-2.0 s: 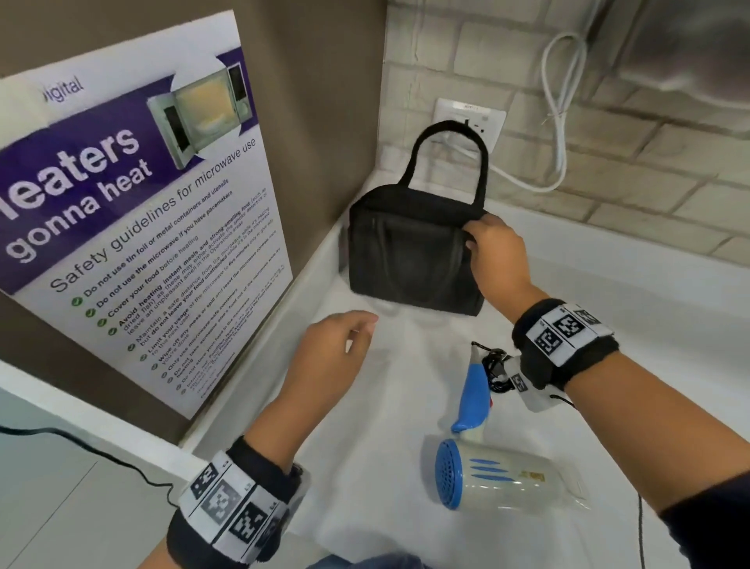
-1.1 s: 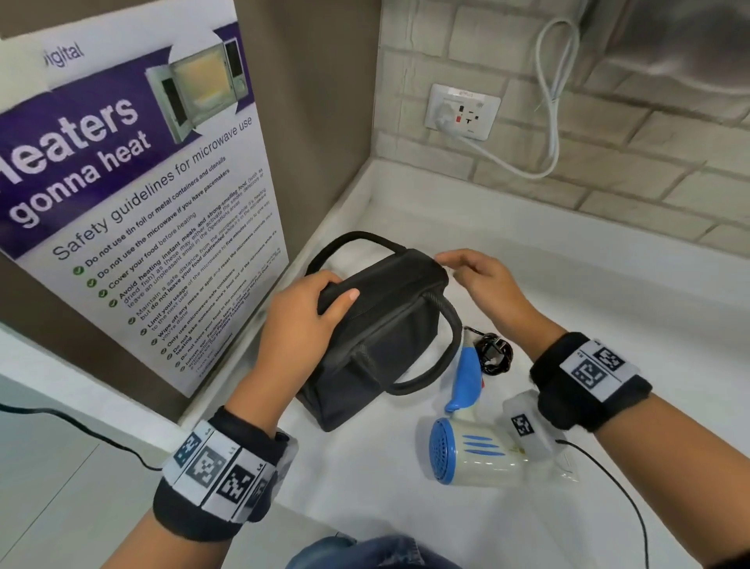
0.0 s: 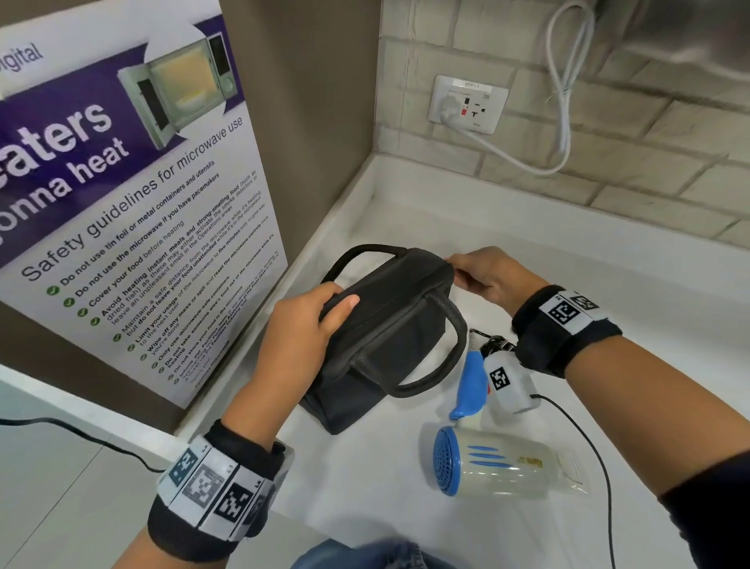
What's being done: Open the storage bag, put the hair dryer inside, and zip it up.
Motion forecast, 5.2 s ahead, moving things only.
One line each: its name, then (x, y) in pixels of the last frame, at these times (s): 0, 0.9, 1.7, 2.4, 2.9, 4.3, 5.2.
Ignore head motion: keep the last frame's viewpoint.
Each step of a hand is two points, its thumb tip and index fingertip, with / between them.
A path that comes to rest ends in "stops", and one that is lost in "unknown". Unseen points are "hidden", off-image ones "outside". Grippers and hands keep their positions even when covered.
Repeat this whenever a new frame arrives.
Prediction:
black zippered storage bag: (379, 332) (387, 310) (377, 310) (380, 328) stops
white and blue hair dryer: (485, 452) (485, 452) (485, 452) (485, 452) (485, 452) (515, 420) (500, 310)
left hand: (353, 295)/(350, 304) (353, 273)/(343, 300) (356, 274)/(350, 292) (313, 272)/(320, 254) (360, 285)/(344, 260) (522, 476)/(525, 394) (530, 359)/(501, 275)
right hand: (446, 264)/(449, 268) (332, 353)/(332, 367) (354, 408)/(350, 425) (442, 353)/(441, 367) (417, 352)/(397, 307) (519, 375)/(508, 353) (502, 377)/(468, 314)

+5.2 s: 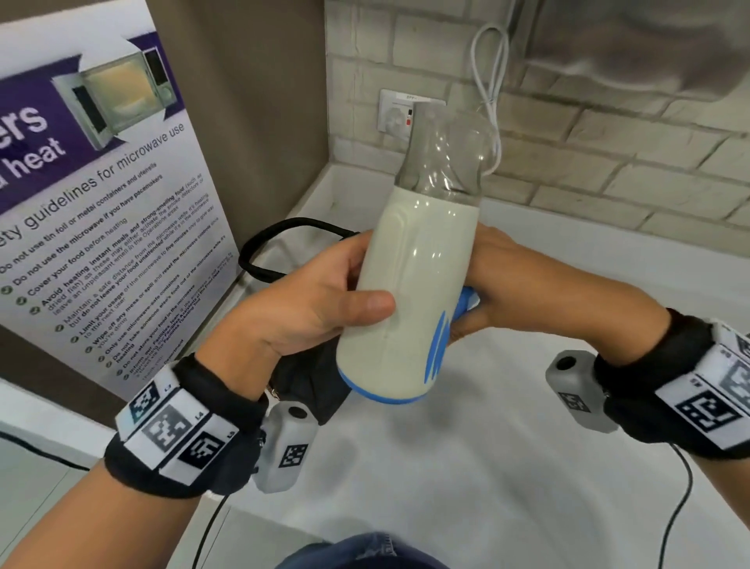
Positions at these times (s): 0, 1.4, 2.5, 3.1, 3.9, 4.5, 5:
black zippered storage bag: (314, 358) (330, 329) (335, 331) (330, 322) (336, 324) (338, 322) (349, 306)
white and blue hair dryer: (414, 282) (314, 344) (316, 327) (309, 324) (298, 319) (298, 319) hidden
left hand: (416, 308)/(424, 256) (285, 275)/(286, 279) (278, 332)/(290, 271) (284, 285)/(273, 278) (297, 344)/(281, 381) (285, 352)/(284, 363) (267, 328)/(261, 344)
right hand: (426, 345)/(400, 295) (357, 326)/(326, 318) (338, 328)/(366, 342) (347, 256)/(350, 264) (343, 258)/(337, 255) (327, 269)/(325, 262) (280, 336)/(286, 312)

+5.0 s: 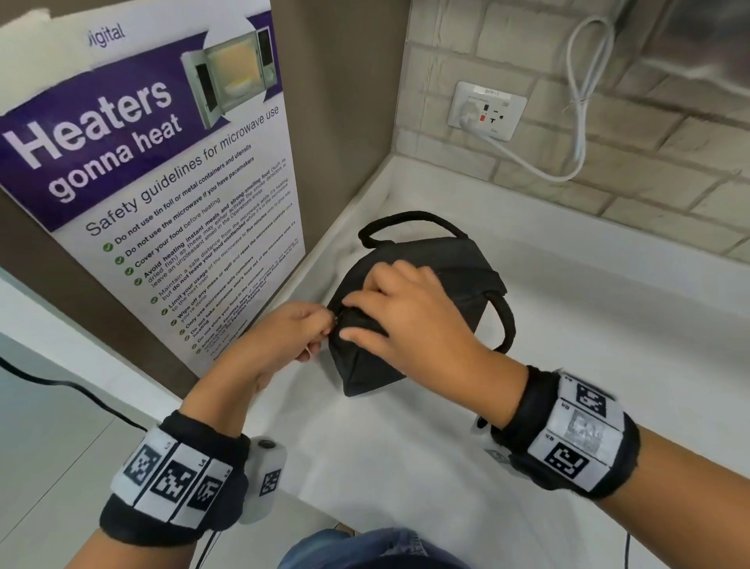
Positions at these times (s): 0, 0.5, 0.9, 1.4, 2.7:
black zippered storage bag: (410, 305) (419, 307) (420, 306) (408, 314) (416, 324)
left hand: (329, 318)/(326, 335) (348, 317)/(347, 332) (361, 331)/(359, 307) (357, 330)/(359, 319) (378, 329)/(373, 321)
right hand: (346, 330)/(352, 305) (366, 318)/(365, 320) (362, 315)/(360, 313) (402, 290)/(408, 299) (481, 295)/(472, 297)

